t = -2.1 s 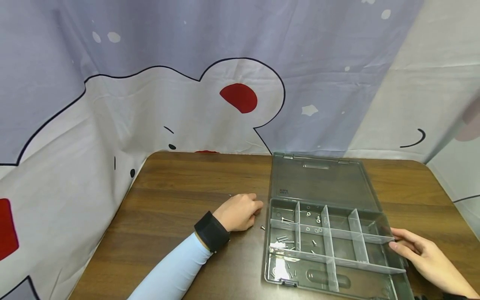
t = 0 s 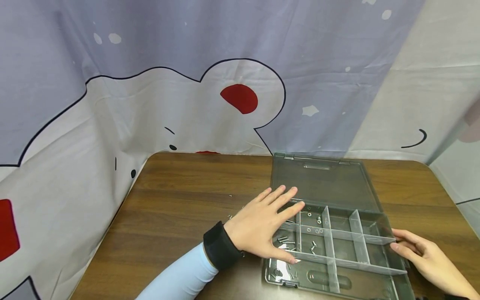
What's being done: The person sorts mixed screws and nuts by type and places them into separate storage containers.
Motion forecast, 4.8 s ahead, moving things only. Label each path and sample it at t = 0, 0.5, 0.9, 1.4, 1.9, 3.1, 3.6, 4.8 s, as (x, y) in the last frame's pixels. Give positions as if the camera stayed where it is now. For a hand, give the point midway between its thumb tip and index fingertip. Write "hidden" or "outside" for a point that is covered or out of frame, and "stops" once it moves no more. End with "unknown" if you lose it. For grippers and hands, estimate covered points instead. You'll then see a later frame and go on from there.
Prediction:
short silver screw: (263, 229) (263, 229) (263, 229) (263, 229) (261, 229) hidden hidden (317, 247)
left hand: (296, 229) (264, 217) (258, 222) (259, 226) (253, 225) (314, 232) (329, 247) (235, 215)

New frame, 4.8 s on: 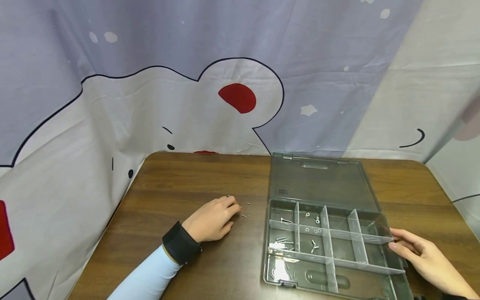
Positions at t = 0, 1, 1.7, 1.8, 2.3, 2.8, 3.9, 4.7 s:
gray plastic compartment box with lid: (329, 227) (329, 227) (329, 227) (329, 227) (329, 227) (329, 227) (324, 227) (310, 228)
left hand: (233, 215) (227, 215) (236, 213) (242, 213) (286, 221) (312, 230) (244, 215) (229, 218)
right hand: (385, 235) (385, 235) (385, 235) (385, 235) (385, 235) (385, 234) (380, 235) (365, 235)

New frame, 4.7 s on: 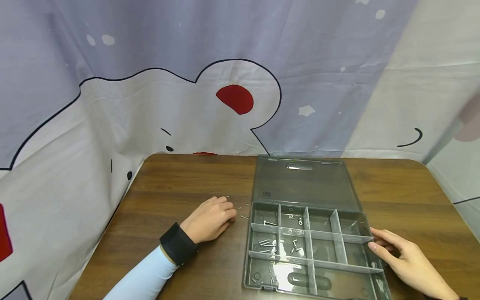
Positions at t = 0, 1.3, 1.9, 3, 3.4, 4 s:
left hand: (228, 219) (289, 207) (321, 218) (245, 213) stops

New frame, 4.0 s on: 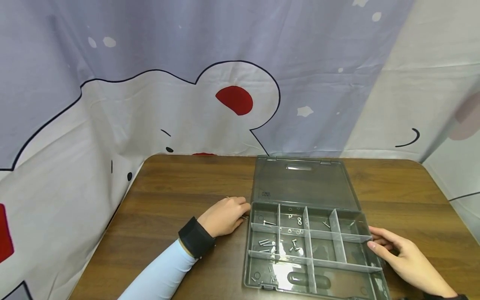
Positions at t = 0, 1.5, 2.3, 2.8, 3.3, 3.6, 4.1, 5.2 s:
thin silver screw: (244, 217) hidden hidden (328, 221) stops
left hand: (242, 214) (285, 205) (327, 228) (266, 217) (227, 219) (224, 219) (221, 220) (290, 228)

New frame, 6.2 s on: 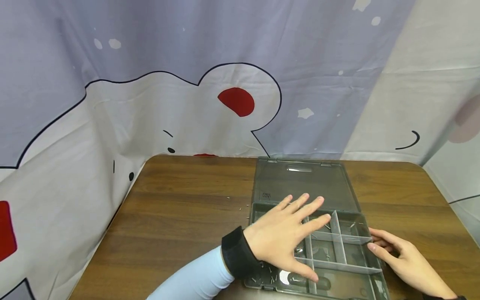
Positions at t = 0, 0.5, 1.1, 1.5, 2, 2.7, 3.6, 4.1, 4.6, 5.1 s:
left hand: (319, 244) (263, 203) (231, 196) (227, 196) (236, 195) (314, 232) (318, 241) (260, 211) (242, 208) (238, 208)

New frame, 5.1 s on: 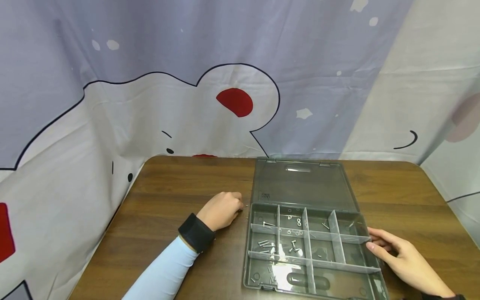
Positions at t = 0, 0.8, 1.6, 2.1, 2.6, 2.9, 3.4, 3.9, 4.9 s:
left hand: (237, 208) (232, 210) (262, 211) (304, 233) (318, 244) (334, 256) (318, 241) (259, 203) (246, 215)

